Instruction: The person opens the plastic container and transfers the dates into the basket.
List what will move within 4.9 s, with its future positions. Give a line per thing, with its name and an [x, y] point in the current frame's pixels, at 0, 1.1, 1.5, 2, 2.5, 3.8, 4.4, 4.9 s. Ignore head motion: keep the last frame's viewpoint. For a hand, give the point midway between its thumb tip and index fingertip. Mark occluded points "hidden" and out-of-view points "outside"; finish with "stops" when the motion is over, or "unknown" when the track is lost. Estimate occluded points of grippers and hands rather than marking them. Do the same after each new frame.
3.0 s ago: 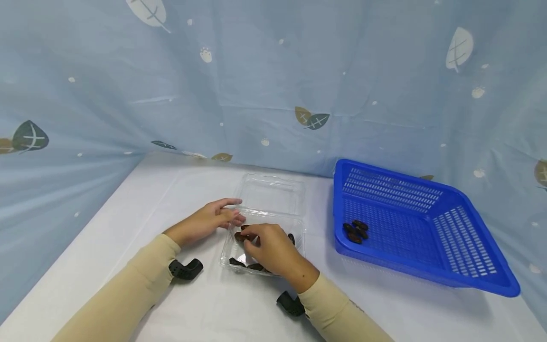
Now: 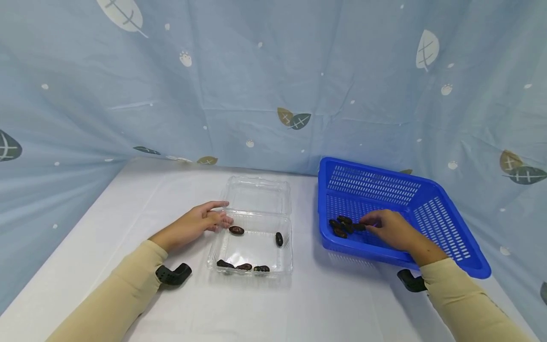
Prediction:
dark brown date: [225, 264] [225, 264] [225, 264] [225, 264] [225, 264] [226, 259] [230, 256] [244, 236]
right hand: [363, 228] [316, 213] [263, 234] [227, 247] [219, 258] [222, 257] [225, 260] [240, 240]

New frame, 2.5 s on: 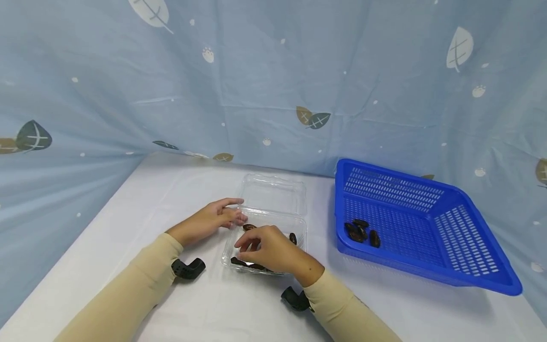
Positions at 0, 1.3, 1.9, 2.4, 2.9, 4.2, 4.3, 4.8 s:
dark brown date: [238, 261] [240, 258] [244, 255] [259, 235] [337, 211] [380, 225] stops
right hand: [233, 256] [235, 255] [238, 258] [254, 239] [333, 216] [376, 227] stops

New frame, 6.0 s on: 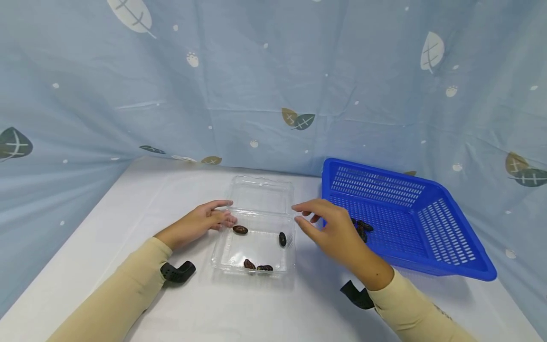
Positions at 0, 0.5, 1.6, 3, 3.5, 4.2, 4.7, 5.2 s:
reddish brown date: [250, 264] [250, 264] [248, 263] [315, 210] [363, 208] [374, 226] [375, 228] [376, 238]
right hand: [293, 217] [255, 244] [245, 269] [317, 215] [366, 212] [373, 231] [373, 233] [373, 211]

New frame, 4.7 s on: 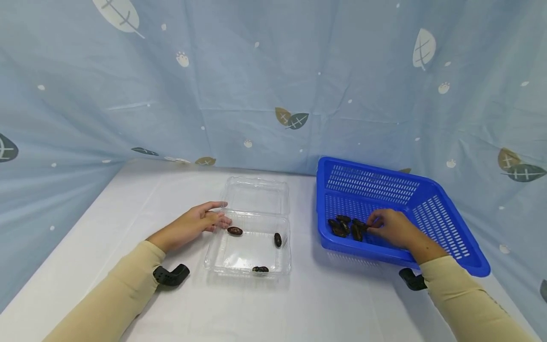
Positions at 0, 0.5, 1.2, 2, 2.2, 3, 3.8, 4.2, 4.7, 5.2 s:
dark brown date: [235, 231] [235, 231] [235, 231] [236, 235] [237, 234] [240, 240] [253, 228] [297, 208] [348, 204] [371, 215]
left hand: [221, 210] [222, 209] [224, 214] [227, 228] stops
right hand: [368, 232] [368, 210] [277, 226] [233, 239] [233, 239] [234, 245] [248, 233] [294, 213] [349, 208] [372, 219]

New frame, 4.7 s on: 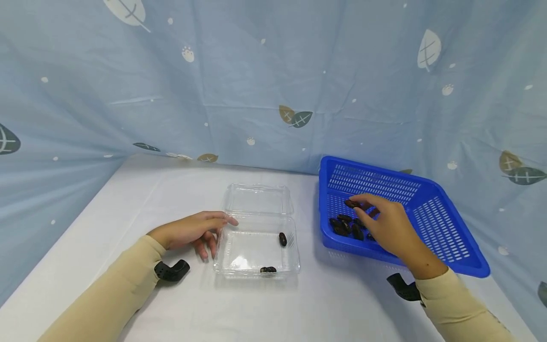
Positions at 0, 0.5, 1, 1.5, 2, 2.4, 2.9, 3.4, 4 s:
dark brown date: [352, 204] [374, 216] [377, 228] stops
right hand: [352, 208] [374, 219] [376, 231] [375, 233] [377, 222] [356, 211] [294, 232] [262, 254] [261, 275]

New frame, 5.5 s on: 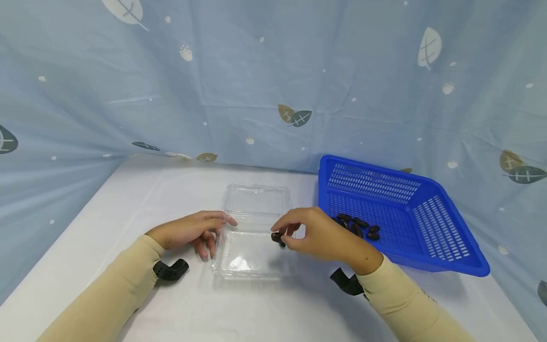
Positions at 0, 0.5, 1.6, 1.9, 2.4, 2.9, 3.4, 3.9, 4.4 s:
dark brown date: [278, 237] [331, 208] [369, 217] [369, 219] stops
left hand: [228, 227] [227, 227] [228, 226] [228, 227] [228, 226] [228, 227] [227, 230] [224, 232] [216, 237]
right hand: [276, 239] [329, 209] [369, 217] [369, 220] [369, 221] [370, 209] [324, 223] [274, 241] [269, 242]

